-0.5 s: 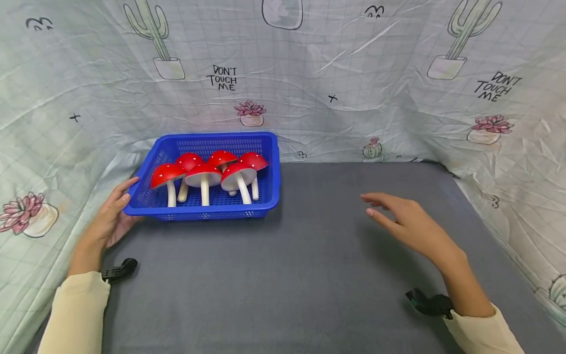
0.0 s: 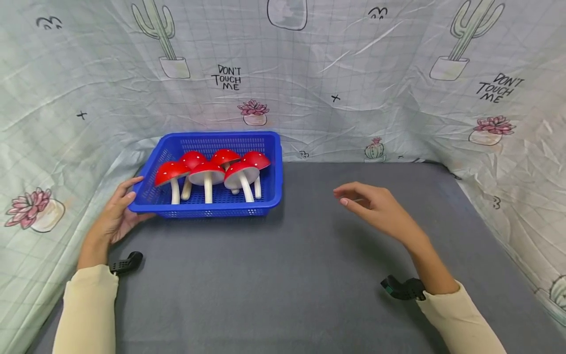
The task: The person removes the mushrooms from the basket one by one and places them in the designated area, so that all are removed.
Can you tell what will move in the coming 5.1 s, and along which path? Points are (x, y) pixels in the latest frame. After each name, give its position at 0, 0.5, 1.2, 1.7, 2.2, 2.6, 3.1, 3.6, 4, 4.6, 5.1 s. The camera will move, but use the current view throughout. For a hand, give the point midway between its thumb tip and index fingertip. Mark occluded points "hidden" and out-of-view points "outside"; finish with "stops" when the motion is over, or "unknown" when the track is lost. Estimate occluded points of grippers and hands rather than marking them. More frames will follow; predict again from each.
right hand: (336, 198) (313, 193) (292, 181) (278, 172) (256, 160) (242, 148) (231, 154) (228, 162) (228, 169) (223, 177) (224, 181)

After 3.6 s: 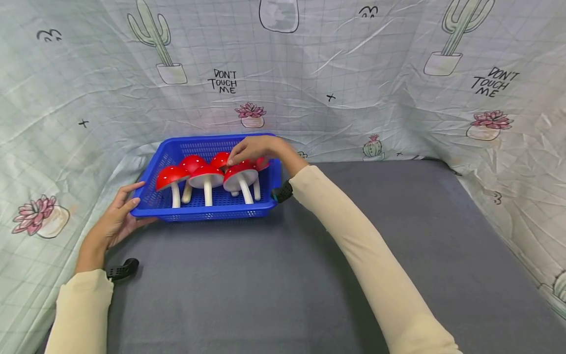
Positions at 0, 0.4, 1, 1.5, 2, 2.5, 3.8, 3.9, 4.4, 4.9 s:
red-capped toy mushroom: (241, 178) (242, 180) (242, 179) (240, 181) (241, 172) (237, 163) (256, 162) (257, 161) (261, 160) (262, 151)
right hand: (226, 164) (227, 171) (222, 179) (223, 183) (219, 167) (220, 152) (238, 154) (240, 151) (249, 145) (249, 138)

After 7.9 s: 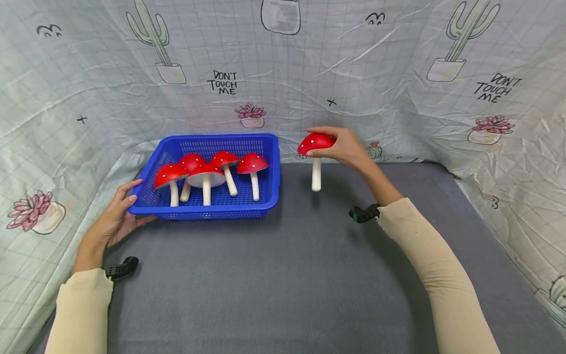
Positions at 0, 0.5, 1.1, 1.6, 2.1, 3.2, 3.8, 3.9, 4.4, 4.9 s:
red-capped toy mushroom: (317, 155) (317, 156) (314, 160) (311, 160) (309, 162) (308, 169) (309, 169) (309, 169) (314, 168) (314, 168)
right hand: (306, 142) (306, 144) (304, 148) (301, 151) (301, 154) (298, 161) (298, 161) (298, 160) (300, 154) (294, 145)

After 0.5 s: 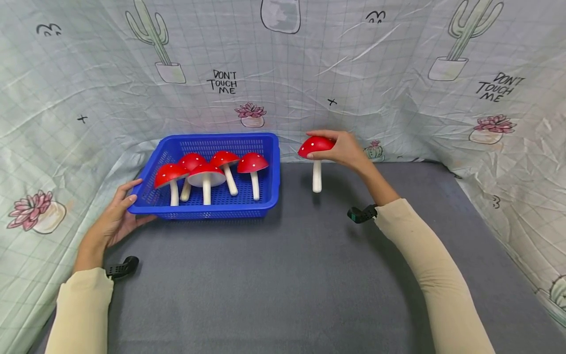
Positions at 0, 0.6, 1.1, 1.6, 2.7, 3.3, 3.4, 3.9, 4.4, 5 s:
red-capped toy mushroom: (317, 157) (314, 161) (311, 161) (309, 163) (308, 170) (309, 170) (309, 170) (315, 169) stops
right hand: (307, 144) (304, 147) (302, 150) (301, 154) (298, 160) (298, 161) (299, 159) (301, 153) (295, 144) (271, 143)

